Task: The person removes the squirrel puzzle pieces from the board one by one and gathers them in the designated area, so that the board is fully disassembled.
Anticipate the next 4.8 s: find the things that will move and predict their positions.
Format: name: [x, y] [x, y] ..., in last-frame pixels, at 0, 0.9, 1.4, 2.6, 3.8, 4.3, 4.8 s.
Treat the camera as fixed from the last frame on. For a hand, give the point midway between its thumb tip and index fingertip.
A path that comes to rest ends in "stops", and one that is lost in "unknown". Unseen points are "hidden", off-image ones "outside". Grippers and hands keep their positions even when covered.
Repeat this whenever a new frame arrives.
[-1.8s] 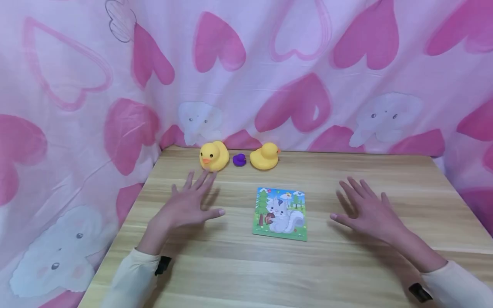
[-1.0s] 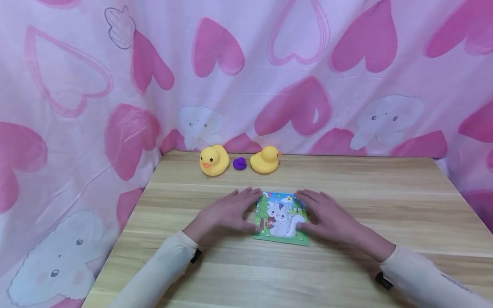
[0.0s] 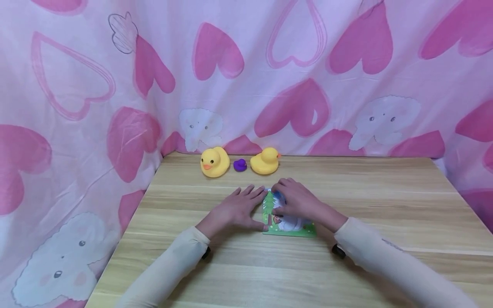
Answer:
puzzle piece with treetop and sky: [276, 199] [276, 197] [275, 195] [310, 177] [325, 177] stops
right hand: [273, 204] [273, 204] [273, 200] [312, 177] [296, 186] [286, 202] [286, 202]

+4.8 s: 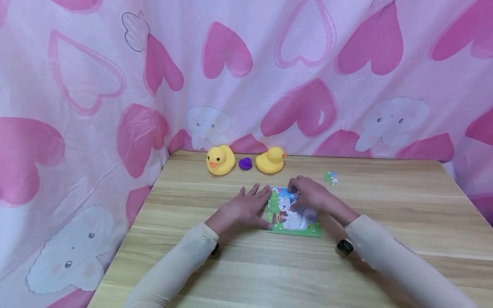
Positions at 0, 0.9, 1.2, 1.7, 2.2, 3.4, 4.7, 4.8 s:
puzzle piece with sky and squirrel ear: [292, 196] [290, 197] [289, 198] [319, 181] [346, 174] [348, 178] stops
right hand: [291, 202] [289, 202] [290, 203] [325, 184] [353, 175] [311, 198] [306, 198] [306, 199]

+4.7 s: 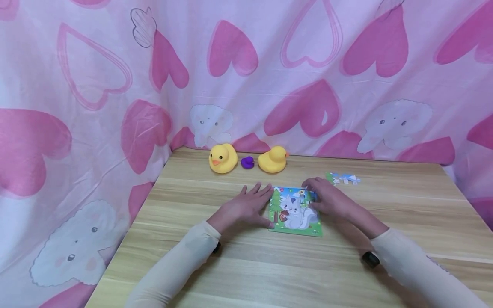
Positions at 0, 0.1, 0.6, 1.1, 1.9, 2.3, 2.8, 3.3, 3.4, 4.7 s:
puzzle piece with sun and trees: [307, 197] [306, 197] [307, 197] [316, 188] [369, 177] [370, 179] [369, 180] hidden hidden [370, 181]
right hand: [308, 198] [308, 198] [308, 200] [321, 188] [372, 175] [373, 179] [374, 180] [346, 177] [341, 178] [276, 210]

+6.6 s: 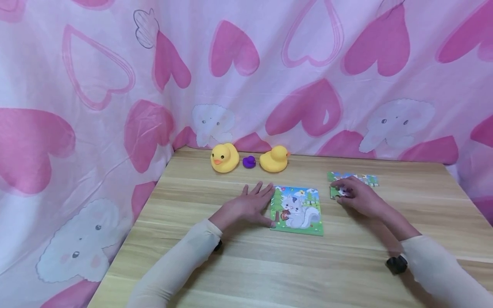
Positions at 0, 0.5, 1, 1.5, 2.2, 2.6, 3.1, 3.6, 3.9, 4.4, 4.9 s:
puzzle piece with white squirrel face: [297, 210] [297, 210] [297, 210] [297, 210] [297, 208] [297, 207] [296, 206] [327, 193] [347, 189] [358, 193] [357, 195]
right hand: [337, 193] [335, 194] [332, 194] [302, 208] [296, 208] [297, 208] [300, 205] [330, 192] [351, 188] [361, 193] [360, 193]

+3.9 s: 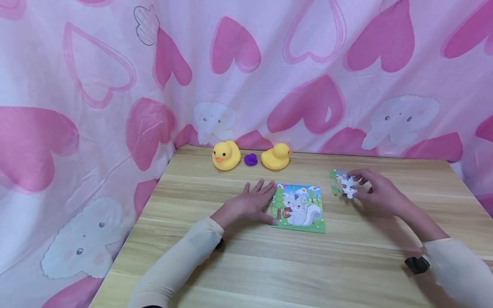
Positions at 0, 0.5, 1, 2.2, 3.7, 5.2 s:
puzzle piece with white squirrel face: [349, 187] [360, 191] stops
puzzle piece with white squirrel tail: [313, 209] [313, 209] [313, 209] [313, 209] [322, 197] [378, 194]
right hand: [353, 185] [363, 191] [362, 191] [311, 212] [324, 199] [380, 195]

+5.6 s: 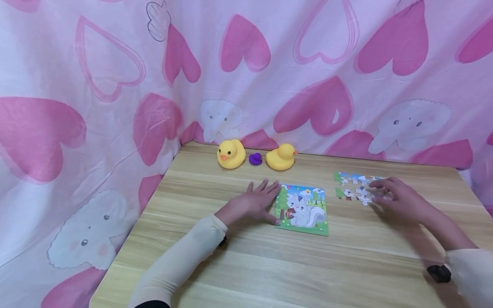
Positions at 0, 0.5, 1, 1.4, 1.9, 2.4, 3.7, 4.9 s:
puzzle piece with tree trunk and grass: [288, 219] [288, 219] [288, 219] [289, 218] [290, 216] [289, 217] [315, 218] [345, 212]
right hand: [374, 194] [333, 198] [298, 212] [290, 216] [289, 217] [289, 218] [317, 219] [340, 206]

